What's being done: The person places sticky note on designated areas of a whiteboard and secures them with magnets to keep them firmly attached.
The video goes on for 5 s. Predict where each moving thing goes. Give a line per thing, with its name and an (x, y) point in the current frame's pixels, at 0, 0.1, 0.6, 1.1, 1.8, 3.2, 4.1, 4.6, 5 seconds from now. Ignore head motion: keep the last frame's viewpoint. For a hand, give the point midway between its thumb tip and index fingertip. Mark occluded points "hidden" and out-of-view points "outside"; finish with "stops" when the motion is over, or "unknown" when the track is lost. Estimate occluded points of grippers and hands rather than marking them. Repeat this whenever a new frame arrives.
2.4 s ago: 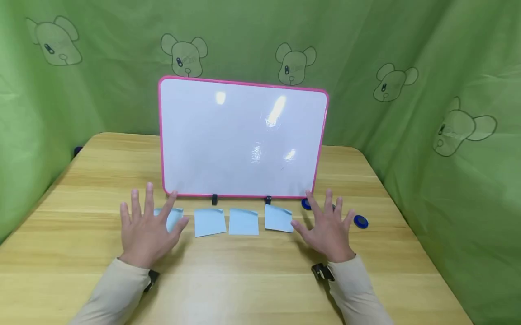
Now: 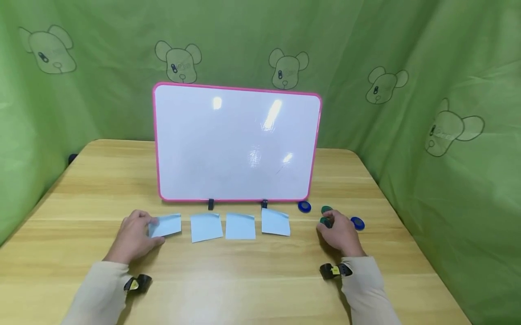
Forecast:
light blue sticky note: (165, 226) (165, 226) (173, 222) (175, 220) (175, 208) (183, 192) (187, 183) (191, 175) (192, 170)
round green magnet: (326, 221) (326, 221) (320, 214) (314, 213) (305, 202) (282, 179) (266, 167) (259, 160) (255, 156)
left hand: (176, 230) (176, 229) (183, 223) (181, 218) (181, 204) (188, 188) (193, 178) (197, 172) (198, 166)
right hand: (332, 219) (332, 218) (329, 212) (328, 208) (319, 197) (297, 178) (281, 166) (274, 159) (269, 156)

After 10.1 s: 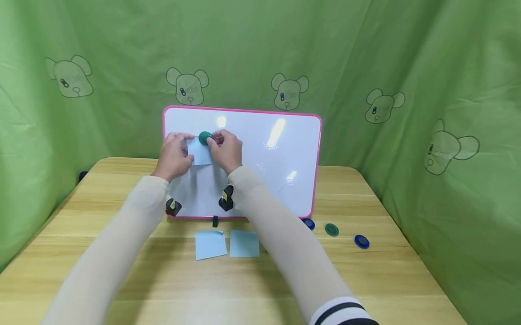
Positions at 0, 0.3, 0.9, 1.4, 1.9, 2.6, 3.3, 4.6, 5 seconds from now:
left hand: (206, 147) (206, 147) (206, 147) (205, 147) (206, 152) (205, 170) (210, 192) (217, 217) (221, 224)
right hand: (223, 138) (224, 137) (225, 140) (228, 143) (239, 148) (262, 164) (289, 186) (320, 209) (319, 218)

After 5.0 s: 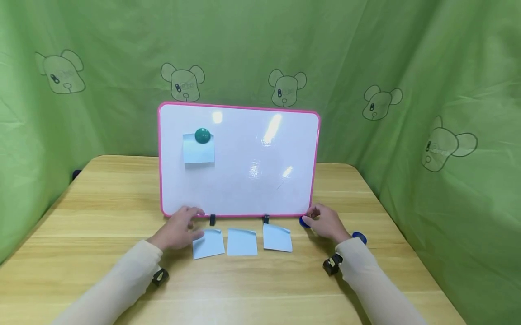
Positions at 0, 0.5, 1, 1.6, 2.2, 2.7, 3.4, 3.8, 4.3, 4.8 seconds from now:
light blue sticky note: (208, 244) (209, 244) (210, 244) (209, 245) (207, 242) (207, 238) (206, 230) (208, 226) (211, 221) (214, 215)
round blue magnet: (305, 221) (305, 221) (303, 222) (305, 225) (308, 223) (307, 218) (305, 215) (302, 212) (299, 209) (295, 205)
left hand: (219, 223) (220, 231) (219, 236) (213, 241) (211, 235) (210, 233) (217, 223) (218, 222) (221, 214) (224, 210)
right hand: (317, 216) (315, 223) (316, 225) (318, 226) (323, 222) (322, 218) (320, 212) (318, 209) (315, 207) (311, 203)

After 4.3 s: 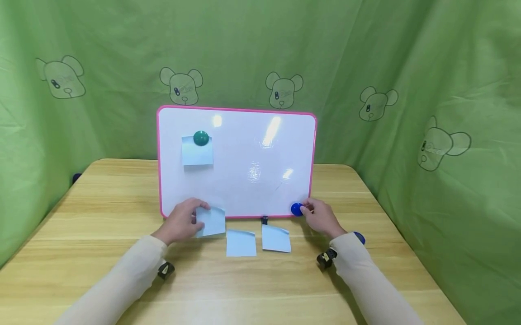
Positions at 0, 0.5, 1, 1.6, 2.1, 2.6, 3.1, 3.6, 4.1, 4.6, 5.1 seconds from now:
light blue sticky note: (210, 222) (213, 216) (216, 213) (220, 206) (225, 201) (229, 195) (232, 191) (235, 186) (238, 180) (239, 174) (241, 168)
round blue magnet: (297, 209) (293, 206) (289, 203) (285, 198) (280, 194) (278, 188) (275, 185) (273, 181) (269, 176) (266, 171) (262, 166)
left hand: (220, 216) (223, 211) (225, 208) (230, 203) (234, 198) (239, 192) (241, 187) (244, 183) (244, 181) (243, 176) (248, 169)
right hand: (313, 207) (309, 203) (305, 201) (300, 197) (296, 192) (294, 187) (290, 184) (288, 179) (285, 174) (281, 169) (278, 165)

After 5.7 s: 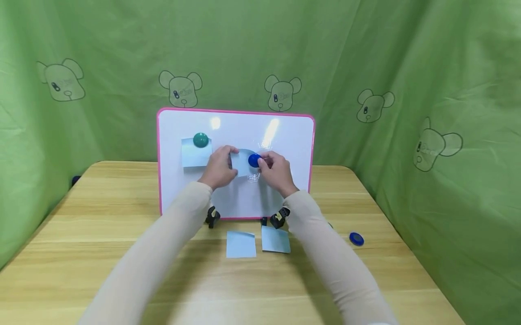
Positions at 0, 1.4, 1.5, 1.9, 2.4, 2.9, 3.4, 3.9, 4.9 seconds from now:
round blue magnet: (255, 161) (248, 144) stops
left hand: (251, 161) (249, 152) (249, 152) (248, 150) (249, 150) (249, 150) (249, 151) (246, 153) (245, 174)
right hand: (271, 159) (266, 142) (266, 142) (266, 139) (268, 139) (269, 140) (269, 141) (272, 145) (292, 167)

